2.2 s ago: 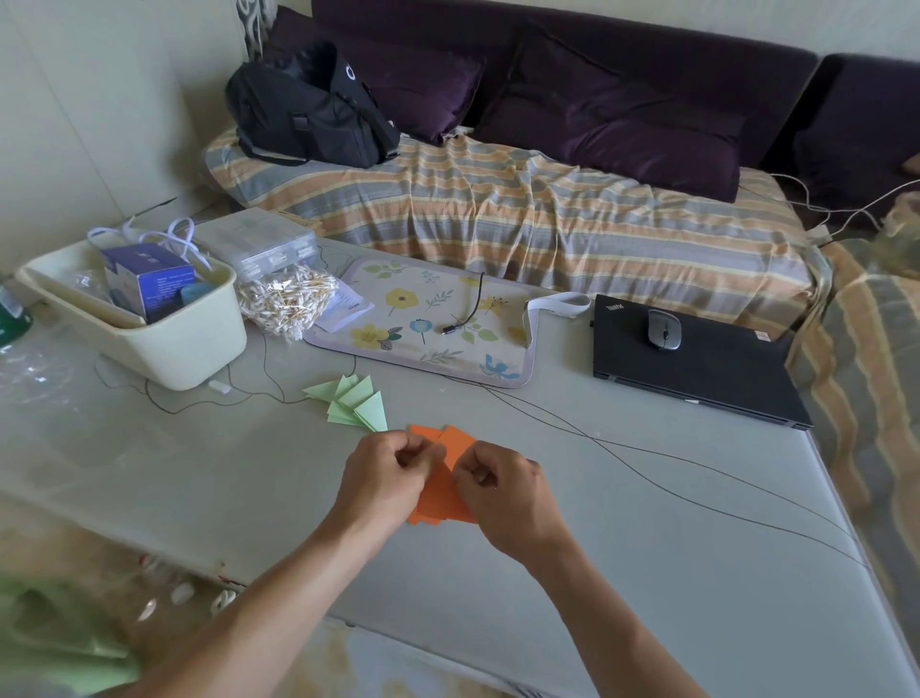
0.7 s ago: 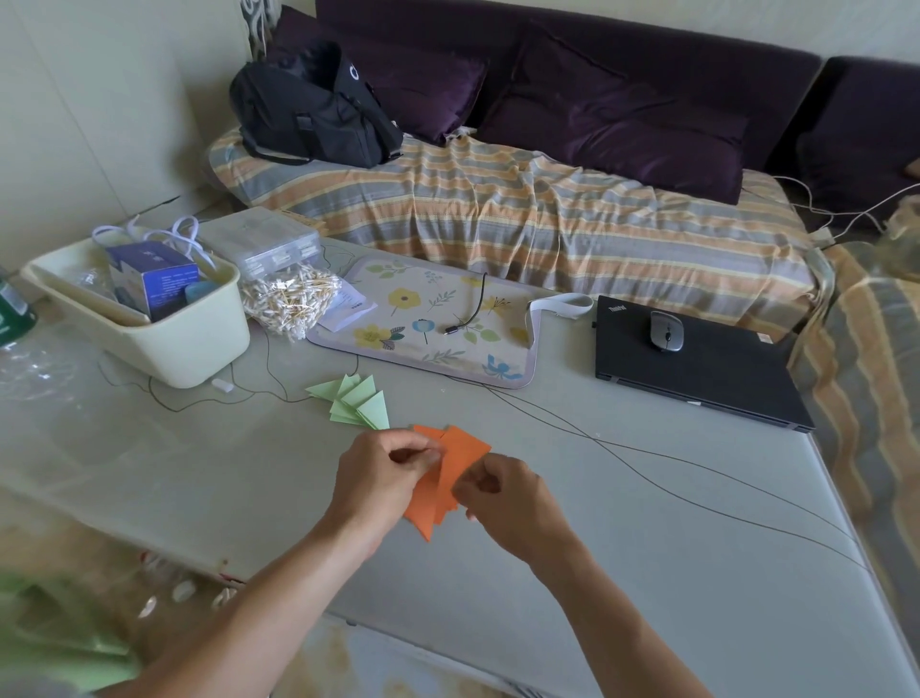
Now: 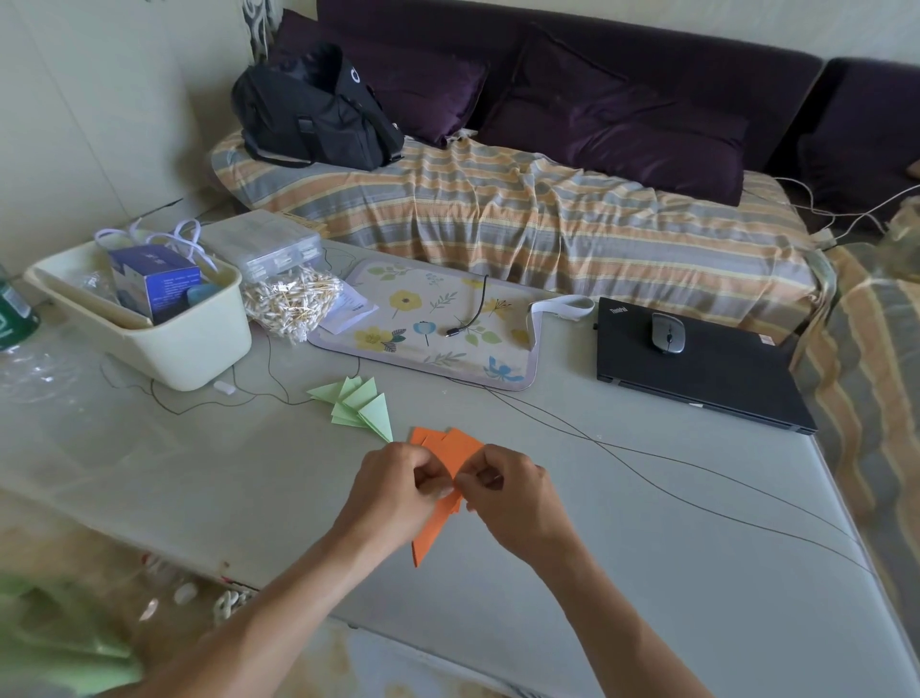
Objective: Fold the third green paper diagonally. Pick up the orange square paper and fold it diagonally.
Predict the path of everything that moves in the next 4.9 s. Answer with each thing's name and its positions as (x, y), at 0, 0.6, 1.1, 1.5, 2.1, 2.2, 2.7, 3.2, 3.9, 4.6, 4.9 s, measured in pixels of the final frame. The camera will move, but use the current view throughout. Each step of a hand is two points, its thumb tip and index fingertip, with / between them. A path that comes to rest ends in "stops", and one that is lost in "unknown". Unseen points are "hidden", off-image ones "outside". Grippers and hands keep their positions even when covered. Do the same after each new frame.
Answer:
orange folded paper triangle: (434, 518) (423, 503) (400, 450) (372, 403) (379, 401) stops
orange square paper: (457, 448) (457, 448) (457, 448) (457, 448) (418, 469) (418, 471) (421, 488) (428, 498) (455, 478) stops
left hand: (445, 482)/(446, 488) (423, 480)/(425, 477) (356, 457)/(374, 459) (341, 446)/(354, 450) (354, 461)/(374, 463) (360, 463)/(379, 465) (397, 477)/(402, 483) (424, 460)/(428, 458) (436, 439)/(452, 455) (463, 452)/(459, 454) (458, 453)/(457, 460)
right hand: (470, 481)/(469, 487) (468, 483)/(468, 497) (434, 472)/(427, 490) (396, 434)/(379, 439) (424, 476)/(464, 424) (427, 478)/(463, 426) (455, 482)/(463, 463) (452, 476)/(460, 476) (481, 479)/(473, 472) (474, 467)/(460, 455) (475, 471)/(450, 448)

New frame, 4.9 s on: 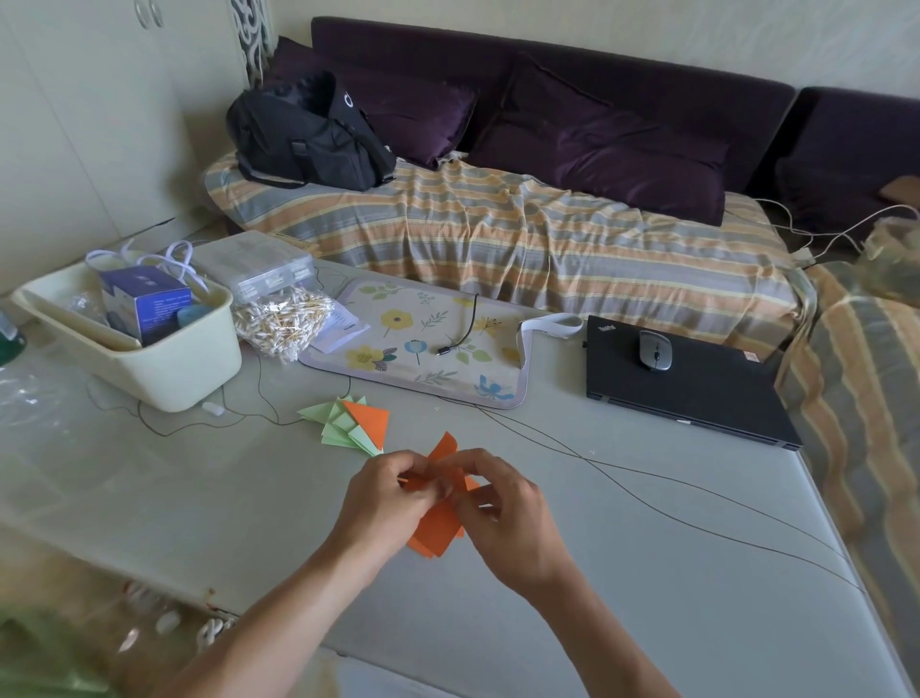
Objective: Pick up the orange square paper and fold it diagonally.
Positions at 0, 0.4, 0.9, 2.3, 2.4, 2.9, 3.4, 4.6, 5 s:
orange square paper: (440, 504) (442, 507) (439, 510) (444, 512) (443, 512) (453, 491) stops
left hand: (448, 474)/(447, 480) (442, 497)/(435, 503) (443, 493)/(458, 486) (448, 481)/(464, 485) (447, 480)/(463, 484) (447, 461)/(457, 458) (453, 467)/(458, 461) (451, 468)/(458, 463) (451, 463)/(463, 454)
right hand: (465, 492)/(440, 469) (470, 497)/(462, 490) (465, 495)/(471, 499) (472, 484)/(475, 493) (471, 484)/(474, 493) (469, 466)/(461, 480) (472, 462)/(469, 479) (482, 450)/(477, 470) (471, 458)/(465, 481)

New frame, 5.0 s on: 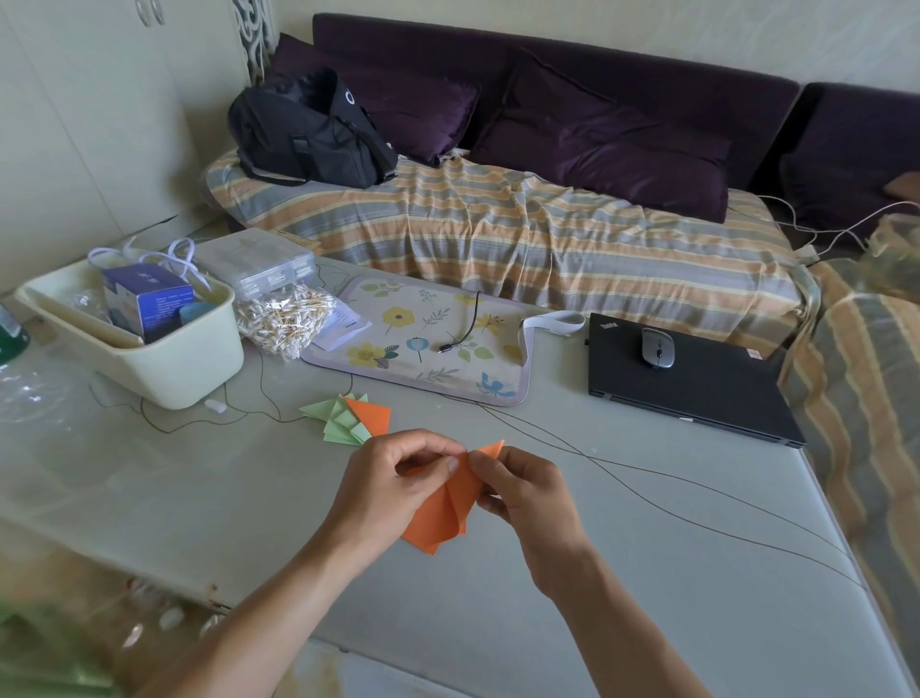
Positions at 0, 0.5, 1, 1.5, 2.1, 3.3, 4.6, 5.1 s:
orange square paper: (460, 488) (460, 486) (461, 504) (444, 521) (439, 524) (463, 502) stops
right hand: (473, 455)/(467, 478) (484, 447)/(473, 472) (464, 461)/(462, 484) (441, 485)/(454, 511) (438, 492)/(447, 513) (467, 460)/(471, 489) stops

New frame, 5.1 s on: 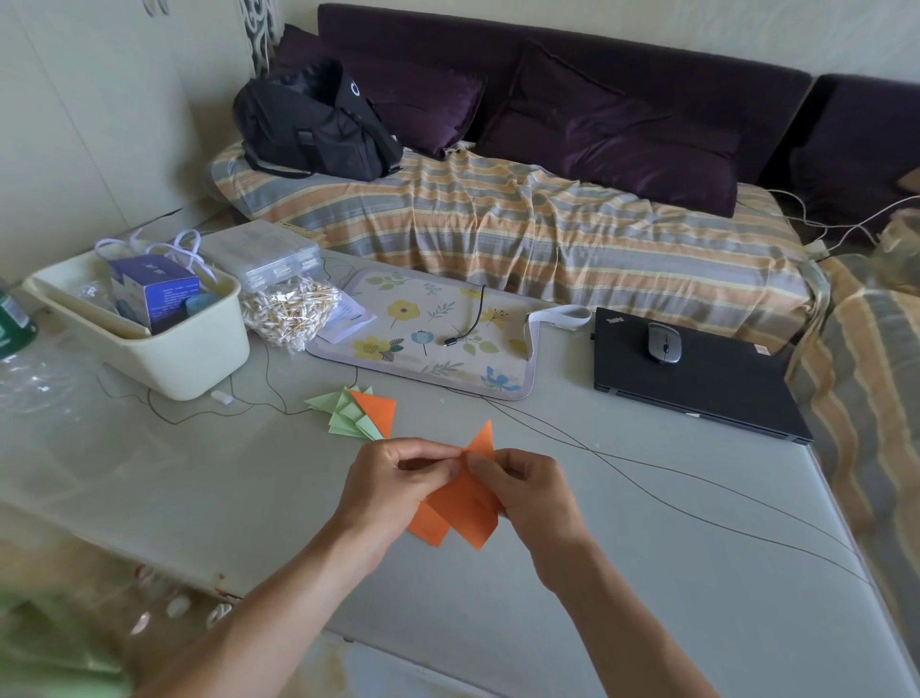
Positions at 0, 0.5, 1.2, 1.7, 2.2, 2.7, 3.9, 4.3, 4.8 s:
orange square paper: (467, 495) (463, 493) (442, 518) (458, 505) (465, 508) (453, 500) (459, 467) stops
left hand: (458, 463)/(464, 449) (458, 457)/(463, 451) (446, 445)/(449, 455) (453, 462)/(459, 473) (461, 475)/(463, 485) (446, 456)/(449, 461) (445, 461)/(444, 456) (440, 456)/(446, 456) (445, 466)/(449, 468)
right hand: (468, 456)/(469, 484) (465, 466)/(481, 500) (439, 495)/(447, 509) (459, 474)/(465, 497) (485, 451)/(480, 469) (466, 469)/(463, 486) (484, 470)/(480, 475) (488, 469)/(483, 466) (497, 474)/(496, 462)

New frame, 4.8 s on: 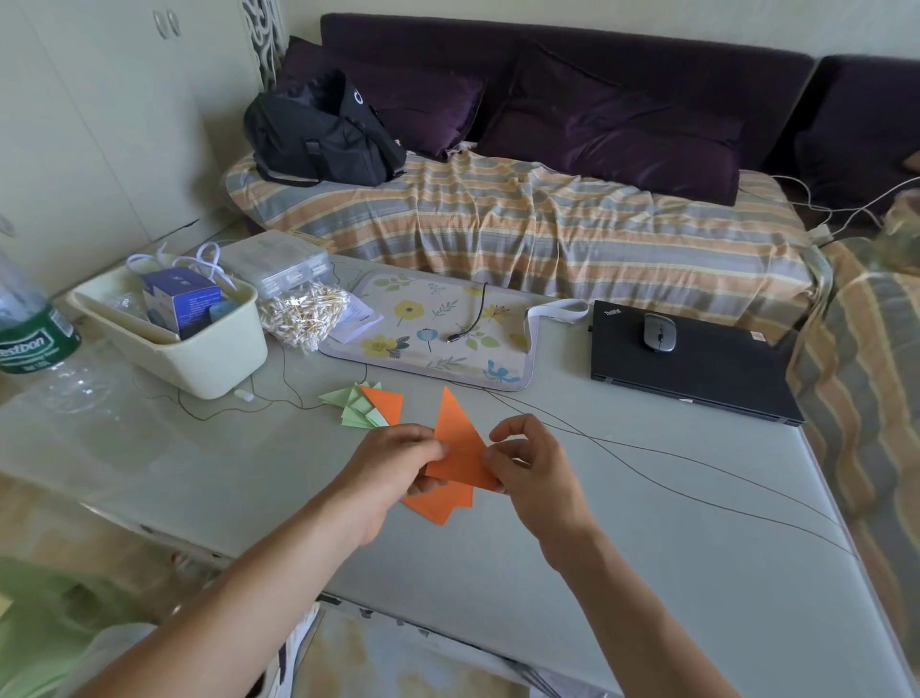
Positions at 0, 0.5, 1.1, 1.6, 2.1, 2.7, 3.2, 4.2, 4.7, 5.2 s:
orange square paper: (460, 448) (453, 434) (466, 447) (482, 466) (473, 451) (488, 451) (471, 451) (469, 481) (463, 487) (459, 484)
left hand: (445, 449)/(448, 451) (441, 442)/(442, 439) (440, 445)/(456, 439) (469, 473)/(467, 462) (454, 449)/(459, 447) (465, 446)/(463, 443) (452, 439)/(454, 437) (462, 448)/(459, 445) (458, 439)/(460, 441) (454, 439)/(455, 438)
right hand: (492, 456)/(490, 445) (513, 470)/(471, 431) (491, 452)/(482, 454) (485, 444)/(496, 428) (485, 463)/(483, 477) (482, 456)/(492, 456) (491, 458)/(477, 439) (479, 449)/(468, 465) (469, 450)/(463, 465) (466, 451)/(462, 467)

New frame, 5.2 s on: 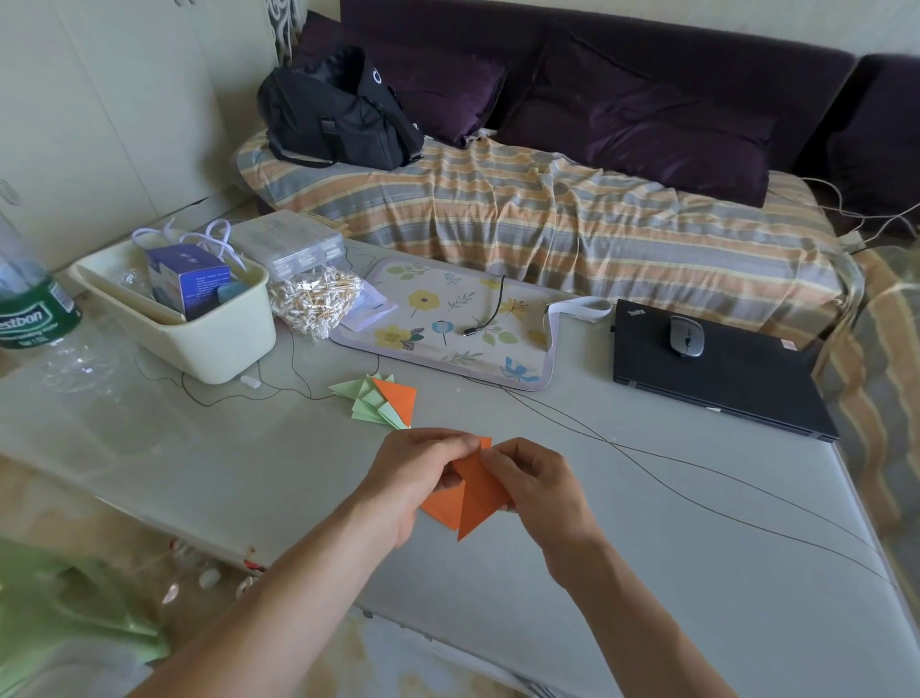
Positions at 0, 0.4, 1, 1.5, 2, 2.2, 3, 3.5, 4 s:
orange square paper: (479, 491) (470, 479) (461, 469) (454, 469) (463, 468) (474, 482) (485, 493) stops
left hand: (475, 442)/(475, 441) (466, 431)/(466, 434) (459, 426)/(459, 434) (459, 433)/(454, 435) (466, 432)/(459, 432) (477, 435)/(480, 444) (487, 456)/(484, 448) (490, 463)/(487, 454) (479, 455)/(485, 460)
right hand: (488, 455)/(482, 473) (498, 463)/(491, 481) (488, 478)/(480, 465) (478, 468)/(467, 456) (497, 464)/(490, 453) (491, 464)/(488, 471) (493, 460)/(492, 470) (493, 465)/(495, 478) (493, 460)/(490, 469)

